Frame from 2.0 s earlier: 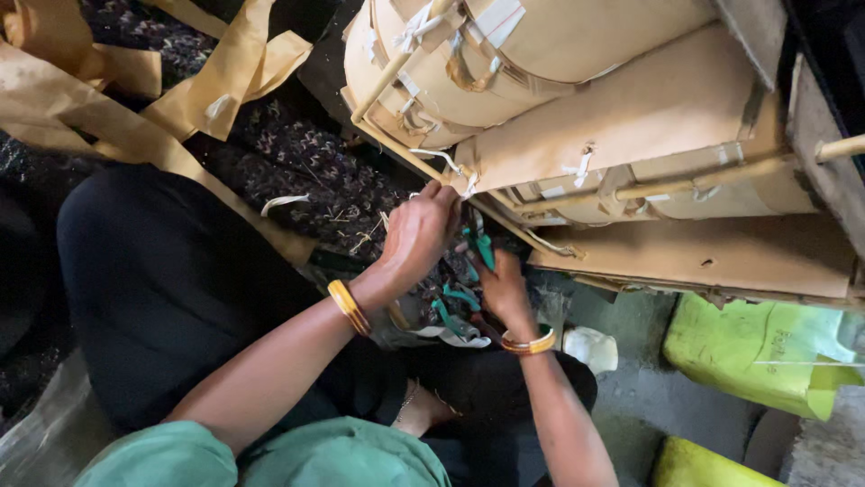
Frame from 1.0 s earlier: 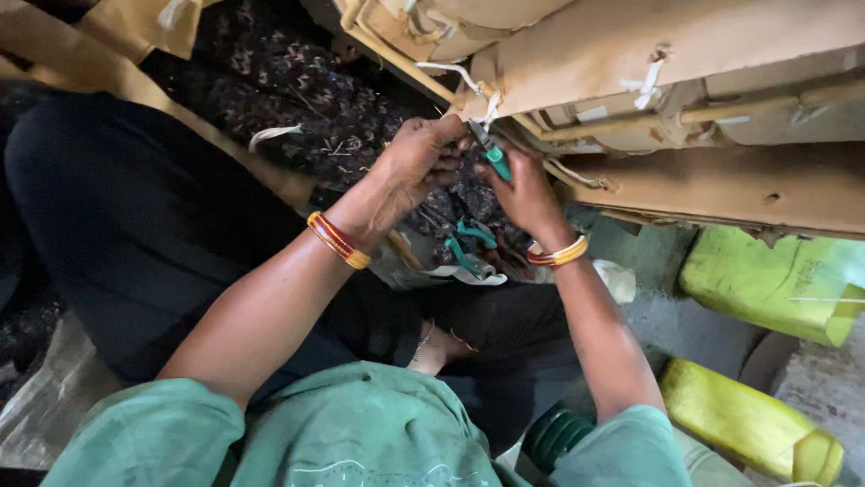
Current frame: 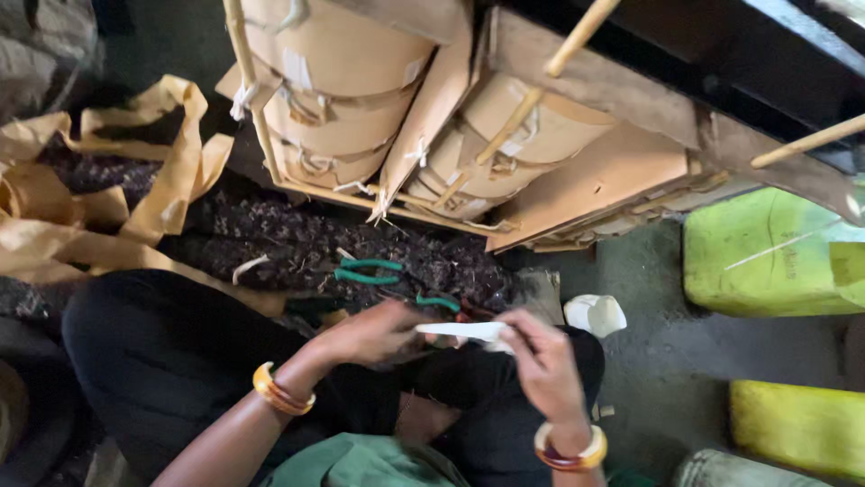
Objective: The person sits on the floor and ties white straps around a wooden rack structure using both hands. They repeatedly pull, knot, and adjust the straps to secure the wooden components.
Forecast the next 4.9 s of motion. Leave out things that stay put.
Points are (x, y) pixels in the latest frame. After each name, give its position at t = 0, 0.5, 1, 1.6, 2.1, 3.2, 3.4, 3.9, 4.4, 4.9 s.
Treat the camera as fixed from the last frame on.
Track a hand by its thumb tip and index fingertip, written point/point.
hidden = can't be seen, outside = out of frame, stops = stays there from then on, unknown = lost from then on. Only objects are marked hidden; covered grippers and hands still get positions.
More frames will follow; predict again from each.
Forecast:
green-handled pliers: (435, 303) (435, 303) (435, 303) (435, 303) (421, 297) (463, 215) (476, 240) (449, 261) (461, 294) (461, 294)
white cloth tape roll with loose end: (466, 331) (564, 346) (565, 327) (435, 343) (410, 320) (410, 320) (410, 320) (410, 320) (430, 299) (501, 299)
left hand: (434, 340)/(445, 341) (516, 162)/(516, 102) (493, 136)/(507, 94) (335, 336)/(350, 321) (345, 219)/(359, 192) (373, 195)/(381, 186) (372, 197)/(385, 177) (312, 268)/(305, 255) (405, 238)/(400, 227) (461, 185)/(492, 129)
right hand: (506, 334)/(500, 334) (558, 232)/(550, 237) (523, 239)/(525, 221) (411, 327)/(413, 314) (413, 306)/(425, 282) (462, 204)/(450, 210) (460, 232)/(457, 230) (435, 267)/(448, 245) (412, 267)/(423, 250) (517, 183)/(523, 171)

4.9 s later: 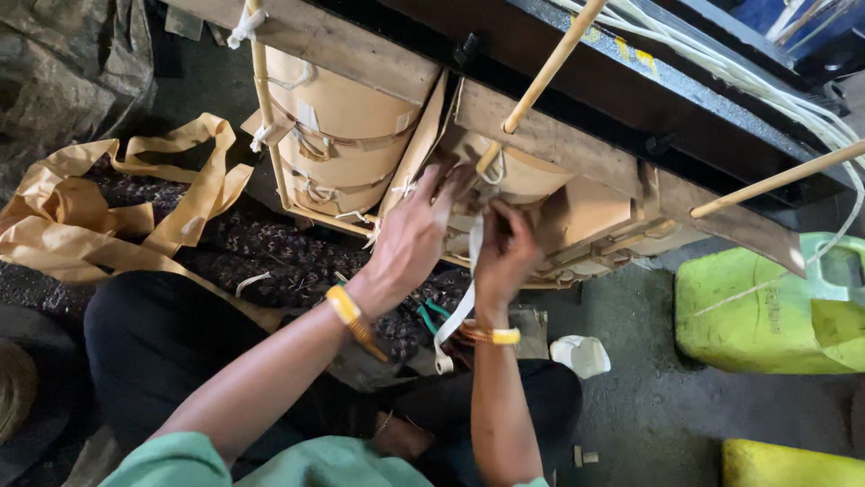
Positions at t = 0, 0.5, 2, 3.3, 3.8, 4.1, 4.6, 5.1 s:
white cloth tape roll with loose end: (459, 308) (463, 292) (430, 287) (423, 303) (412, 302) (406, 294) (406, 308) (396, 312)
left hand: (433, 211)/(458, 162) (443, 203)/(447, 195) (417, 250)/(419, 245) (440, 227)/(452, 224) (435, 228)/(454, 236) (444, 237)/(449, 240) (437, 226)/(438, 234) (441, 230)/(438, 224)
right hand: (488, 211)/(493, 200) (471, 206)/(497, 173) (456, 228)/(459, 225) (458, 236)/(472, 220) (449, 255)/(439, 251) (451, 254)/(463, 243) (462, 246)/(459, 240) (450, 236)/(446, 227)

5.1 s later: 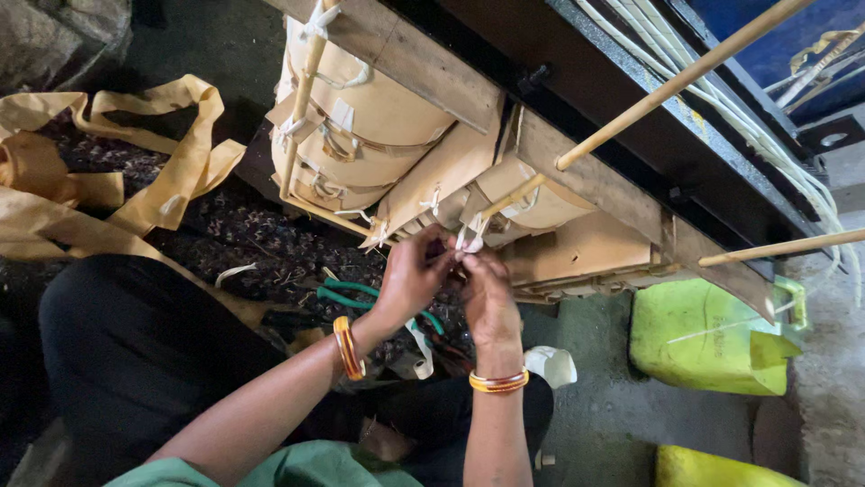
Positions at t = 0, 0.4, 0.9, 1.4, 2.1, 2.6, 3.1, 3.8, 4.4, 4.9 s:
green-handled cutting pliers: (345, 292) (345, 292) (345, 292) (345, 292) (345, 292) (345, 292) (345, 292) (345, 292) (345, 292) (398, 281)
white cloth tape roll with loose end: (419, 341) (408, 339) (408, 319) (417, 327) (428, 315) (432, 315) (451, 289) (465, 295) (366, 212) (385, 265)
left hand: (459, 249)/(456, 241) (436, 264)/(449, 245) (437, 254)/(449, 231) (446, 256)/(459, 233) (449, 232)/(461, 218) (459, 248)/(464, 222) (455, 260)/(468, 243) (457, 259)/(464, 247) (442, 194)/(433, 188) (456, 278)/(459, 254)
right hand: (466, 254)/(461, 244) (480, 255)/(471, 271) (463, 252)/(468, 245) (492, 245)/(474, 219) (473, 252)/(475, 237) (474, 263)/(466, 250) (505, 256)/(512, 253) (542, 232)/(521, 243) (338, 267)/(343, 246) (351, 341)/(346, 320)

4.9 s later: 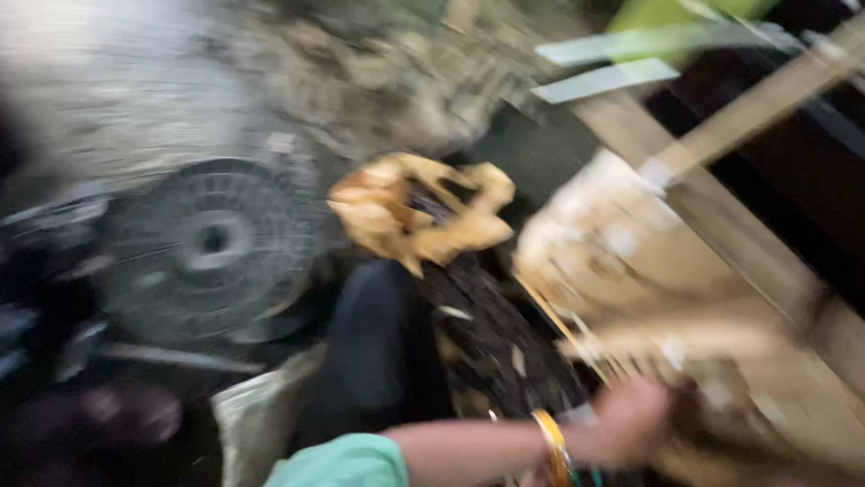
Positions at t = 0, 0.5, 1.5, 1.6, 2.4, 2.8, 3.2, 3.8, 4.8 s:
green-handled cutting pliers: (584, 385) (663, 402) (651, 374) (651, 376) (588, 415) stops
white cloth tape roll with loose end: (583, 365) (595, 432) (576, 413) (574, 418) (533, 400) (515, 400) (515, 407) (542, 464) (543, 465)
left hand: (642, 410)/(650, 385) (654, 348)/(656, 351) (643, 347)/(631, 356) (641, 347)/(629, 355) (534, 365)/(545, 362) (544, 365)/(541, 356) (565, 366)/(564, 363) (515, 307)/(514, 304) (541, 320)/(539, 318)
right hand: (515, 429)/(514, 407) (657, 410)/(657, 384) (645, 385)/(653, 363) (647, 384)/(657, 359) (536, 383)/(530, 372) (546, 361)/(541, 356) (561, 338)/(557, 335) (526, 314)/(520, 312) (547, 342)/(543, 338)

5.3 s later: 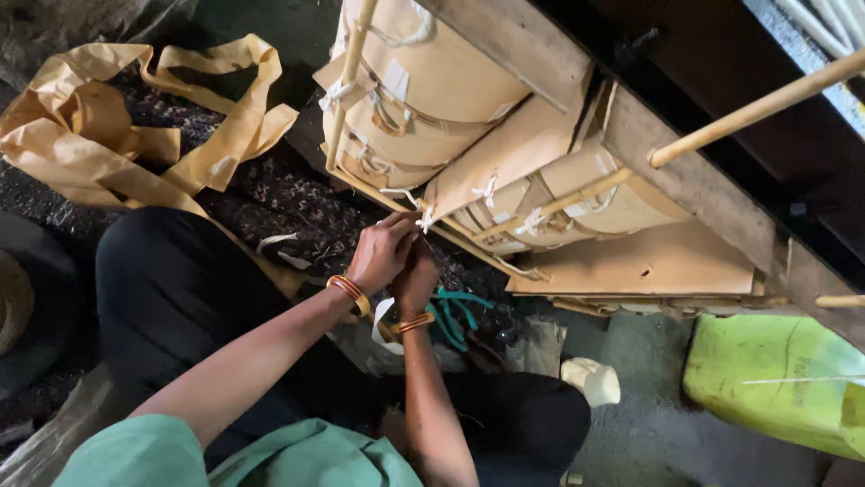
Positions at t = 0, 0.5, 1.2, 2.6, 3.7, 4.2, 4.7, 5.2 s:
white cloth tape roll with loose end: (383, 325) (386, 311) (390, 321) (395, 321) (408, 326) (406, 310) stops
left hand: (413, 234)/(418, 226) (405, 232)/(407, 239) (413, 235)/(404, 238) (395, 230)/(399, 226) (414, 261)/(414, 250) (409, 237)/(408, 224) (411, 246)/(419, 226) (397, 232)/(400, 215)
right hand: (401, 243)/(404, 237) (406, 250)/(419, 247) (422, 253)/(407, 245) (447, 243)/(438, 252) (427, 247)/(421, 234) (426, 245)/(423, 239) (423, 246)/(425, 248) (452, 254)/(446, 246)

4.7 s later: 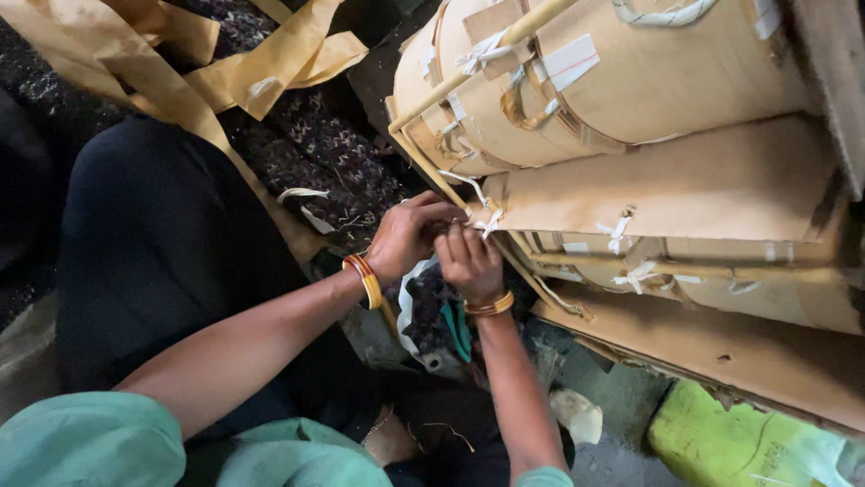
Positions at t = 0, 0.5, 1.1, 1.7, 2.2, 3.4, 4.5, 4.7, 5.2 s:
green-handled cutting pliers: (490, 308) (490, 308) (490, 308) (490, 308) (460, 295) (464, 245) (567, 426) stops
white cloth tape roll with loose end: (408, 311) (409, 300) (407, 291) (399, 291) (395, 314) (400, 303) (692, 474) outside (687, 468)
left hand: (439, 235)/(457, 216) (426, 211)/(436, 192) (449, 196)/(452, 208) (438, 212)/(428, 208) (433, 213)/(436, 209) (441, 217)/(441, 227) outside outside outside
right hand: (449, 236)/(451, 239) (473, 251)/(469, 240) (440, 256)/(433, 241) (426, 307)/(440, 280) (449, 309)/(465, 293) (449, 258)/(450, 245) outside outside outside

